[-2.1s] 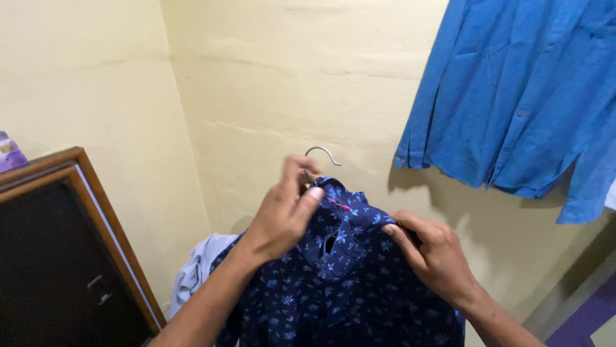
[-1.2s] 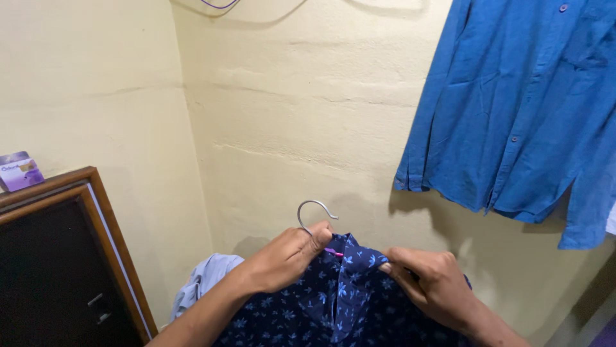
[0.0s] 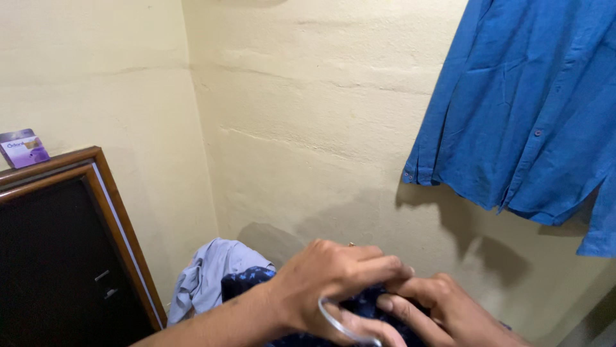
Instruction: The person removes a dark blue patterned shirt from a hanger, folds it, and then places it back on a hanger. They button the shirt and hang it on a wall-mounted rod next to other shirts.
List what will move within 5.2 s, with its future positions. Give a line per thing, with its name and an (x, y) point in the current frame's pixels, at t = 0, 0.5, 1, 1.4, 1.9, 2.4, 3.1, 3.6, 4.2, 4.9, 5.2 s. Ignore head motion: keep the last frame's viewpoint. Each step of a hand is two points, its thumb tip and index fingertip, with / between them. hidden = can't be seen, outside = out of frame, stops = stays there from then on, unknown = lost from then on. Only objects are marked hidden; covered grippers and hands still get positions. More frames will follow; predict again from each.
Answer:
dark blue floral shirt: (356, 318) (359, 313) (342, 301) (355, 309) (347, 307) (333, 295) (339, 288) (361, 267) (378, 232) (393, 164) (414, 113)
purple wire hanger: (351, 328) (345, 255) (316, 234) (312, 280) (318, 244) (329, 225) (327, 233) (351, 199) (377, 140) (390, 70) (414, 4)
left hand: (399, 343)/(400, 279) (372, 263)/(357, 257) (342, 228)/(354, 228) (348, 312)/(363, 269) (365, 259)/(355, 251) (370, 241)/(365, 223) (340, 212)/(356, 193) (314, 194)/(330, 193) (367, 209)/(345, 93) (373, 92)/(350, 51) (356, 41)/(332, 0)
right hand: (391, 305)/(387, 310) (400, 255)/(388, 242) (437, 273)/(441, 281) (448, 299)/(457, 312) (430, 292)/(439, 296) (402, 274)/(389, 270) (421, 266)/(408, 257) (446, 238)/(431, 235) (470, 182)/(454, 178) (484, 110)/(470, 113) (515, 41)/(501, 45)

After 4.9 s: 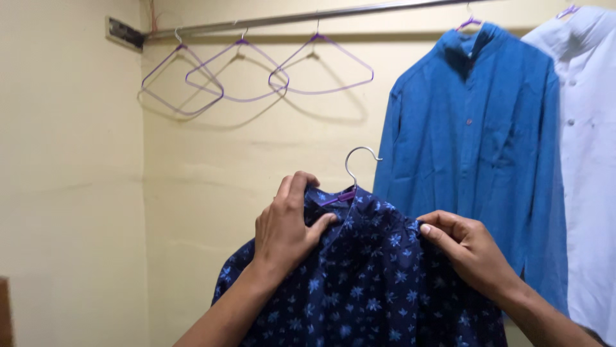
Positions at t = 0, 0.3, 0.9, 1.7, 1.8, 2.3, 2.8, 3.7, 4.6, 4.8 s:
dark blue floral shirt: (361, 284) (369, 232) (373, 194) (395, 157) (399, 151) (407, 142) (405, 132) (405, 124) stops
purple wire hanger: (345, 198) (351, 148) (357, 116) (377, 71) (381, 66) (393, 55) (395, 47) (397, 37) stops
left hand: (334, 217)/(310, 184) (314, 175)/(291, 145) (307, 141)/(306, 143) (331, 94)/(327, 93) (331, 94)/(325, 89) (353, 100)/(347, 84) (351, 76)/(345, 70) (356, 76)/(348, 66) (357, 85)/(346, 70) (349, 84)/(338, 72)
right hand: (426, 228)/(415, 230) (432, 176)/(422, 177) (424, 131)/(421, 133) (459, 84)/(459, 89) (465, 76)/(464, 81) (472, 62)/(473, 67) (466, 44)/(473, 42) (463, 35)/(471, 31) (467, 38)/(475, 39) (471, 40)/(479, 42)

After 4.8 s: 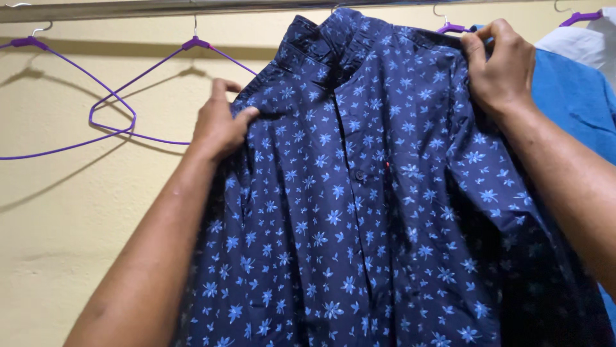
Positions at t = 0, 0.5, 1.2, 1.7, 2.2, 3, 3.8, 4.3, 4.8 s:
dark blue floral shirt: (366, 193) (353, 195) (380, 211) (396, 214) (390, 231) (387, 253) (401, 287) (413, 300) (401, 311)
purple wire hanger: (335, 12) (323, 15) (351, 7) (376, 0) (376, 0) hidden hidden hidden hidden
left hand: (256, 113)/(234, 90) (214, 107)/(209, 107) (269, 187)/(243, 181) (259, 186)/(243, 183) (337, 225)/(296, 203) (311, 284)/(274, 264) outside outside outside
right hand: (469, 41)/(480, 46) (471, 58)/(483, 64) (478, 135)/(505, 135) (554, 131)/(580, 132) (471, 160)/(503, 140) (433, 250)/(457, 213) (439, 316)/(484, 278) outside/(501, 335) outside

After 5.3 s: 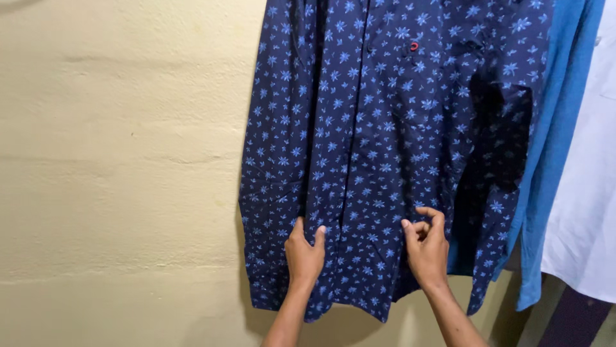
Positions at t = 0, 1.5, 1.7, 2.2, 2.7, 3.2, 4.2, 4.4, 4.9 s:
dark blue floral shirt: (385, 140) (377, 146) (377, 147) (378, 147) (384, 146) (392, 149) (388, 151) stops
left hand: (322, 226)/(306, 215) (336, 262)/(325, 254) (333, 259)/(323, 256) (325, 259)/(316, 260) (340, 268)/(331, 270) stops
right hand: (406, 222)/(421, 213) (344, 261)/(349, 252) (339, 260)/(347, 252) (350, 249)/(356, 244) (356, 275)/(359, 271) (358, 283)/(363, 282) (352, 281)/(349, 278) (354, 283)/(352, 277) (354, 277)/(351, 278)

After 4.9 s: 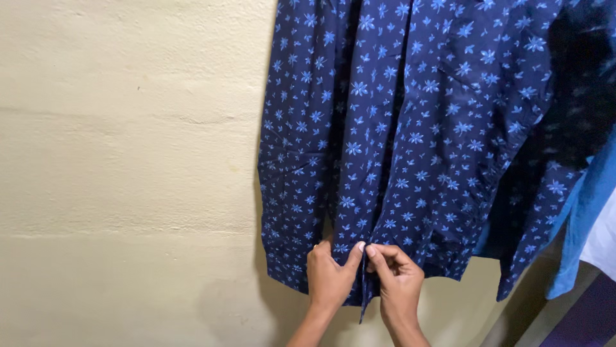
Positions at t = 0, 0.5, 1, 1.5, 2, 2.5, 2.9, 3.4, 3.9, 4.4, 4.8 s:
dark blue floral shirt: (424, 116) (425, 118) (425, 123) (419, 123) (420, 123) (416, 124) (415, 99) outside stops
left hand: (361, 244)/(348, 244) (367, 263)/(358, 245) (368, 259)/(361, 247) (367, 252)/(365, 252) (361, 252)/(364, 256) (345, 254)/(332, 252) (334, 243)/(305, 213) (318, 153)/(313, 136) (274, 21)/outside outside outside
right hand: (372, 251)/(368, 251) (365, 249)/(372, 255) (372, 238)/(378, 255) (377, 231)/(372, 244) (375, 248)/(371, 256) (358, 246)/(359, 249) (354, 232)/(356, 232) (322, 143)/(324, 136) outside outside outside

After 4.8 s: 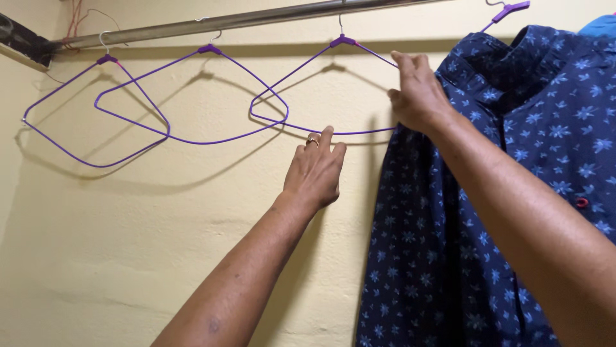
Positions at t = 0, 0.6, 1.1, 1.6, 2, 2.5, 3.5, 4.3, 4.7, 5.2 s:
purple wire hanger: (342, 92) (321, 93) (319, 91) (309, 78) (304, 71) (314, 49) (314, 34) (298, 41) (304, 68) (313, 115)
left hand: (324, 174)/(333, 153) (297, 168)/(307, 144) (285, 143)/(297, 132) (273, 105)/(277, 104) (251, 101)/(261, 91) (241, 79)/(245, 75) (281, 81)/(296, 79) (244, 31)/(249, 36) (252, 70)/(257, 72) (269, 151)/(268, 155)
right hand: (390, 92)/(397, 51) (390, 90)/(394, 72) (396, 73)/(387, 75) (392, 71)/(379, 75) (378, 66)/(370, 73) (386, 28)/(374, 38) (380, 4)/(384, 11) outside outside (444, 57)/(435, 45)

